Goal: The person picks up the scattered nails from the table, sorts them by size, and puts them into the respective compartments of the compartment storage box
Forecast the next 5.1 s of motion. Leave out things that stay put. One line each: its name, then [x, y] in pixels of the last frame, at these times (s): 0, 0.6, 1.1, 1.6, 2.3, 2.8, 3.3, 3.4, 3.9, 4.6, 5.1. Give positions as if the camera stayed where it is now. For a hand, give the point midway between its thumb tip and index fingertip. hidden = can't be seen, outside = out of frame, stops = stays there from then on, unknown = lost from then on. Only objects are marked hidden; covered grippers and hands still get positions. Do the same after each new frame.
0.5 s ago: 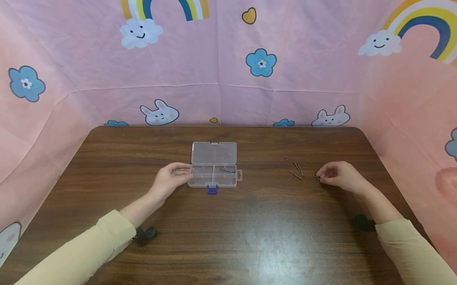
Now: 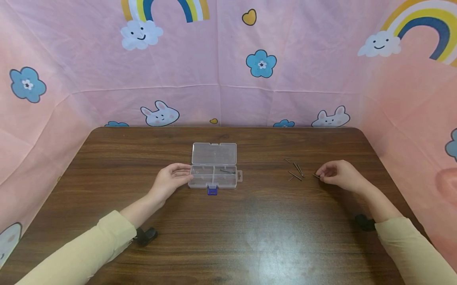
metal nail: [317, 177] [303, 171] [279, 166] [252, 164] [229, 166] [223, 167] [224, 168] hidden hidden hidden hidden
right hand: [311, 178] [299, 171] [275, 167] [248, 163] [224, 165] [218, 167] [218, 165] [220, 165] [238, 159] [273, 152] [288, 160]

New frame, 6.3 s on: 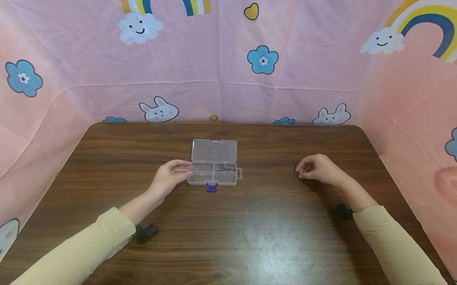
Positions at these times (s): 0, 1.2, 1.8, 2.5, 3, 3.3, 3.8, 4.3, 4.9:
metal nail: [296, 173] [281, 162] [262, 160] [241, 161] [230, 163] [224, 163] [223, 165] [224, 166] hidden
right hand: [290, 174] [278, 164] [259, 162] [239, 162] [227, 164] [222, 164] [221, 166] [220, 166] [229, 158]

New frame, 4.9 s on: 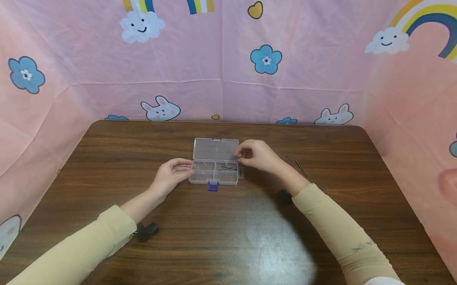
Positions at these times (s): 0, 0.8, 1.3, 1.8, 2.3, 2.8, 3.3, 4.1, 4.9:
metal nail: [298, 164] [298, 164] [298, 164] [298, 164] [298, 164] [298, 164] [295, 160] [294, 157] [288, 153]
right hand: [231, 158] [260, 150] [278, 150] [287, 153] [289, 157] [287, 158] [286, 159] [287, 158] [281, 152]

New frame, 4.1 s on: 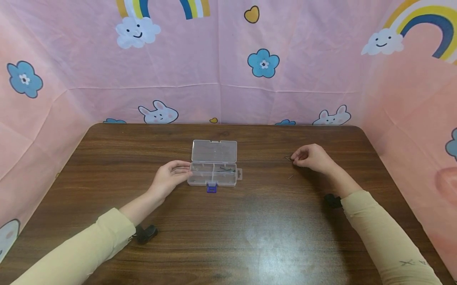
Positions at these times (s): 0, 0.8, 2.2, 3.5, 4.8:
metal nail: [293, 160] [287, 156] [227, 165] [224, 163] hidden
right hand: [285, 161] [280, 154] [221, 163] [218, 159] [272, 150]

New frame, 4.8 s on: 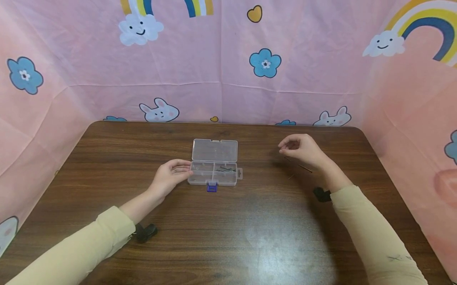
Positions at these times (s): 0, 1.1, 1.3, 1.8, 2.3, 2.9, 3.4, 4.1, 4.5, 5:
metal nail: [306, 169] [306, 169] [305, 167] [304, 167] [304, 166] [302, 164] [291, 159] [268, 157] [257, 156] [240, 157]
right hand: [273, 150] [296, 163] [297, 165] [298, 168] [299, 168] [296, 165] [285, 160] [263, 158] [252, 157] [235, 158]

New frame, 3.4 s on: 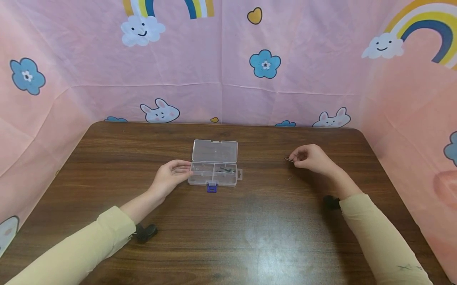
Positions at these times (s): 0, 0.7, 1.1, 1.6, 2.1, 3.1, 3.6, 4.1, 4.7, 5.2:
metal nail: [291, 160] [268, 158] [256, 157] [240, 158] [228, 164] [225, 169] hidden hidden hidden hidden
right hand: [285, 161] [263, 159] [252, 157] [235, 158] [223, 164] [221, 167] [230, 161] [251, 153] [272, 153] [281, 154]

